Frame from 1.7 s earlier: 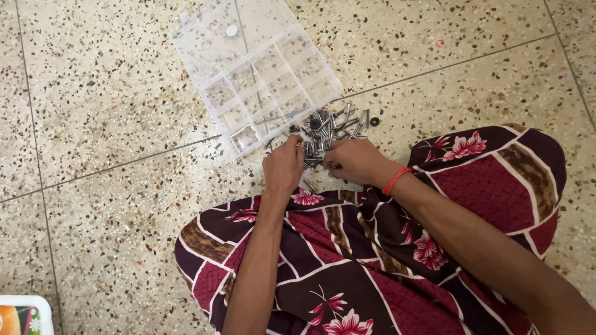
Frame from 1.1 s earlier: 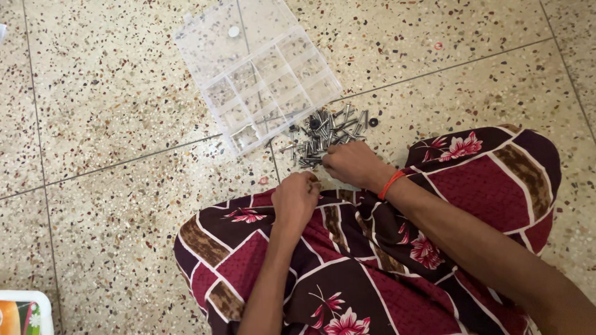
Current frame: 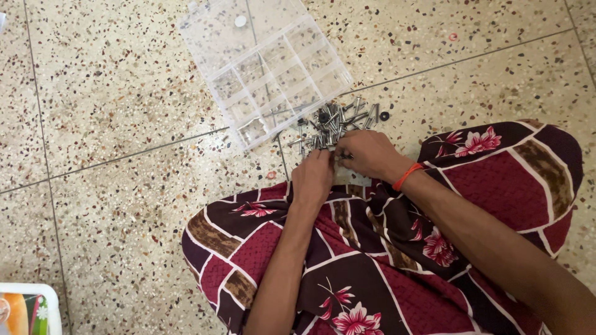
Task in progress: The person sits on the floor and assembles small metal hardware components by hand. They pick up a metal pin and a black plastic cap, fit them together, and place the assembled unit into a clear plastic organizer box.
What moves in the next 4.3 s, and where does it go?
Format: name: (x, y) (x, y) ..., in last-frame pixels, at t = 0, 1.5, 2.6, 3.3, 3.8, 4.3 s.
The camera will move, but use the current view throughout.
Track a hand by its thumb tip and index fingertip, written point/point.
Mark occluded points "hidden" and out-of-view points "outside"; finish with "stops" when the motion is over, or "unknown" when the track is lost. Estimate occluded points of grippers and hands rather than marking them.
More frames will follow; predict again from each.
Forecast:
left hand: (329, 160)/(327, 158) (323, 149)/(321, 147) stops
right hand: (344, 164)/(342, 154) (330, 151)/(325, 142) (328, 150)/(323, 144) (328, 144)/(325, 136) (328, 142)/(327, 141) (331, 146)/(328, 141)

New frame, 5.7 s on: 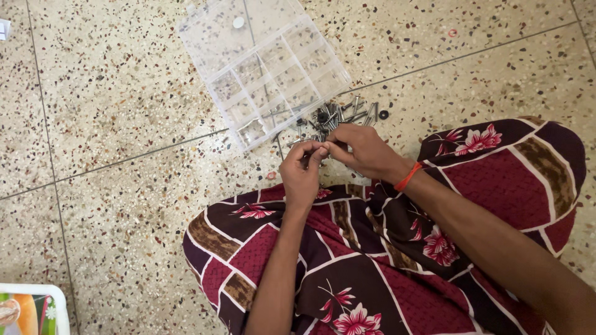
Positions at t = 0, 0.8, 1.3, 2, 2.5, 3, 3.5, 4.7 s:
small metal screw: (321, 146) (281, 153) (312, 142) (312, 141) (313, 144) (314, 149) (311, 144) (306, 151)
left hand: (322, 149)/(321, 145) (286, 143)/(296, 146) (308, 148)/(309, 141) (312, 147)/(310, 140) (314, 148)/(304, 138) (318, 152)/(307, 142) (309, 148)/(301, 138) (320, 152)/(307, 153)
right hand: (327, 148)/(333, 144) (334, 128)/(335, 127) (330, 145)/(329, 138) (328, 143)/(328, 138) (327, 147)/(328, 140) (330, 149)/(326, 144) (327, 150)/(323, 143) (329, 153)/(322, 133)

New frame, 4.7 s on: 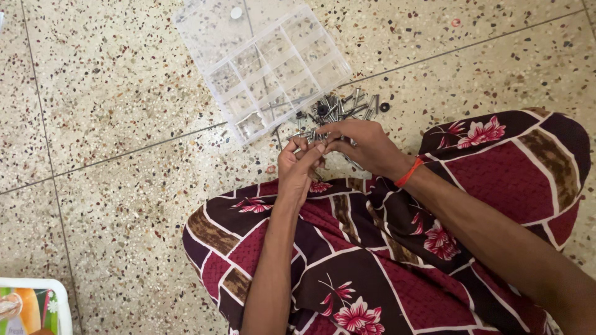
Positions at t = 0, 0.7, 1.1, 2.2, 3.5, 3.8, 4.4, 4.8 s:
left hand: (319, 148)/(306, 149) (314, 145)/(310, 137) (316, 149)/(313, 141) stops
right hand: (329, 150)/(322, 129) (327, 142)/(326, 136) (325, 147)/(325, 141) (328, 141)/(325, 136) (326, 146)/(325, 139) stops

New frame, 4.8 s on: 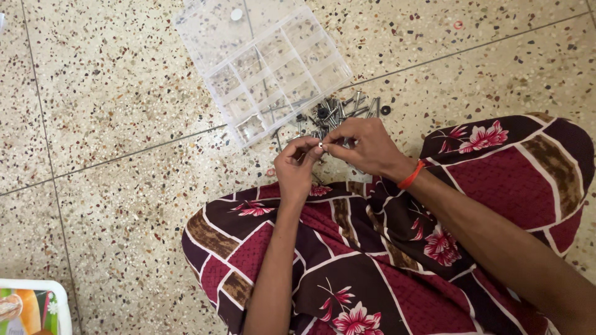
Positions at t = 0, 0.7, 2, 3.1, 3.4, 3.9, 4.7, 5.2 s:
left hand: (320, 148)/(317, 140) (316, 145)/(318, 146) (321, 149)/(323, 145) (320, 174)/(305, 146) (312, 173)/(301, 145) (316, 178)/(302, 150) (310, 171)/(312, 146) (315, 170)/(303, 145)
right hand: (327, 148)/(328, 142) (327, 149)/(330, 144) (340, 154)/(342, 149) (352, 155)/(349, 125) (360, 142)/(366, 129) (360, 148)/(367, 142) (357, 141)/(347, 130) (355, 141)/(344, 130)

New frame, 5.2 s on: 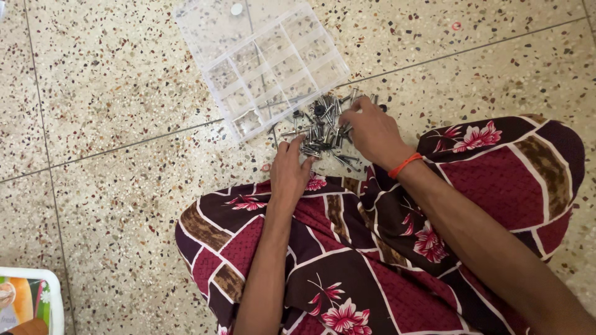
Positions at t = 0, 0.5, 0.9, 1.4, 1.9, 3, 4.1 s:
left hand: (312, 161)/(301, 136) (313, 163)/(304, 136) (311, 163)/(298, 133) (306, 160)/(295, 136) (303, 159)/(299, 143) (307, 155)/(311, 146) (313, 156)/(314, 148)
right hand: (353, 133)/(342, 122) (353, 126)/(343, 120) (370, 119)/(355, 108) (376, 119)/(368, 108) (379, 116)/(370, 115) (367, 126)/(351, 127) (345, 135)/(346, 129)

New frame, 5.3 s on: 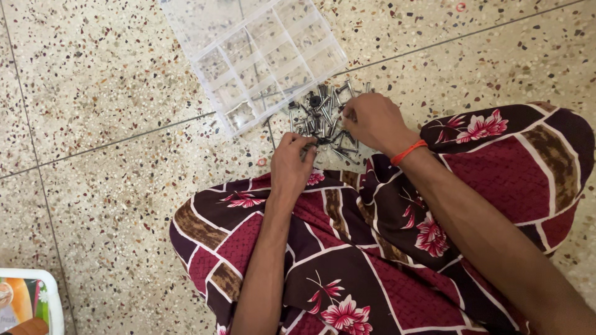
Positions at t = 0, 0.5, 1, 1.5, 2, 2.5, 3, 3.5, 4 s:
left hand: (314, 148)/(314, 140) (309, 145)/(310, 137) (322, 146)/(323, 127) (309, 143)/(303, 137) (309, 140)/(307, 132) (294, 138)/(291, 130) (254, 106)/(249, 99) (257, 102)/(250, 93) (257, 102)/(252, 94)
right hand: (348, 123)/(349, 118) (340, 126)/(347, 124) (325, 140)/(327, 136) (317, 140)/(312, 141) (317, 138)/(313, 136) (319, 135)/(314, 131) (323, 143)/(318, 138) (328, 146)/(320, 142) (329, 145)/(321, 141)

